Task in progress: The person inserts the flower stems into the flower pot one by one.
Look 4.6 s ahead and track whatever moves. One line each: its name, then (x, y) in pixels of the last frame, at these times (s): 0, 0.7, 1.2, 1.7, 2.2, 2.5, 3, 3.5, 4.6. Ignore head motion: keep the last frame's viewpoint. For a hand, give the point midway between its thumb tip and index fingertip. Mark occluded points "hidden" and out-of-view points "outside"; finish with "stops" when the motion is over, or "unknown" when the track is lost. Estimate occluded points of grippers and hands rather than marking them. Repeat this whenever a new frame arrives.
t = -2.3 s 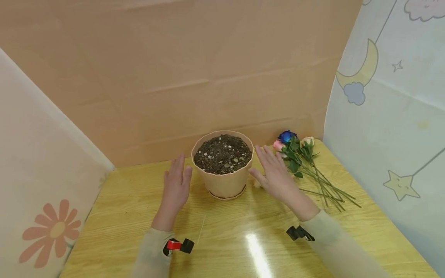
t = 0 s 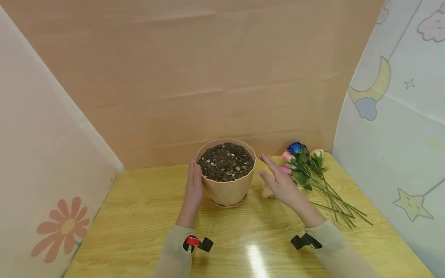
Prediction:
peach rose: (268, 192) (268, 192) (268, 192) (268, 192) (268, 192) (274, 191) (273, 185) (271, 164) (264, 102)
right hand: (265, 164) (290, 176) (300, 189) (304, 196) (305, 200) (305, 203) (303, 198) (296, 181) (271, 130)

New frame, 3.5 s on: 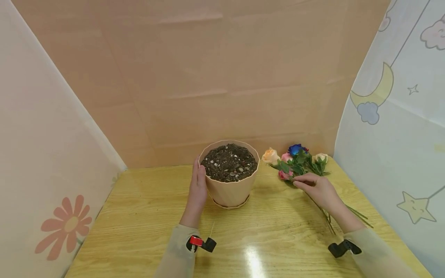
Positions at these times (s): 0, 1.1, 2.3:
peach rose: (280, 165) (277, 104) (225, 93)
right hand: (299, 183) (276, 132) (223, 115)

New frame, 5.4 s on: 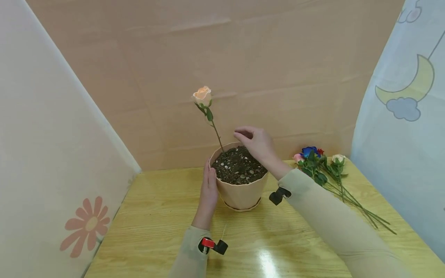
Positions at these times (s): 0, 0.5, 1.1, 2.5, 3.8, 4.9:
blue rose: (311, 158) (311, 158) (311, 158) (311, 158) (310, 163) (306, 121)
right hand: (237, 132) (267, 139) (297, 153) (323, 186) (319, 190) (311, 153)

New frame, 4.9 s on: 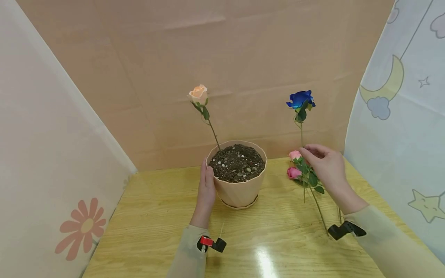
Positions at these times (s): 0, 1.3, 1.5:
blue rose: (301, 117) (255, 76) (254, 83)
right hand: (306, 149) (251, 111) (244, 113)

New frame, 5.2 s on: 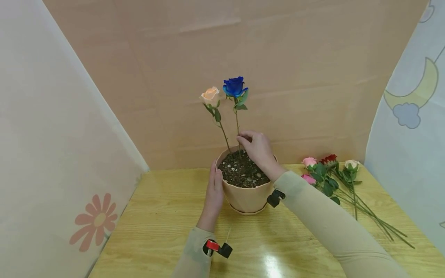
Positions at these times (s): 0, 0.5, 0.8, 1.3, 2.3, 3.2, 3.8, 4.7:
light pink rose: (318, 171) (318, 171) (318, 171) (318, 171) (318, 171) (318, 171) (319, 176) (320, 160)
right hand: (240, 137) (240, 136) (251, 135) (286, 147) (333, 187) (335, 204) (330, 206) (332, 194)

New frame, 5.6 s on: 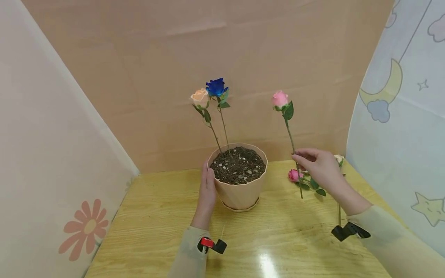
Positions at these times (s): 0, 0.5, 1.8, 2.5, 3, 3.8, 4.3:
light pink rose: (285, 116) (270, 94) (245, 85) (240, 98) (242, 99) (238, 102) (237, 103)
right hand: (297, 155) (279, 138) (244, 123) (240, 132) (241, 135) stops

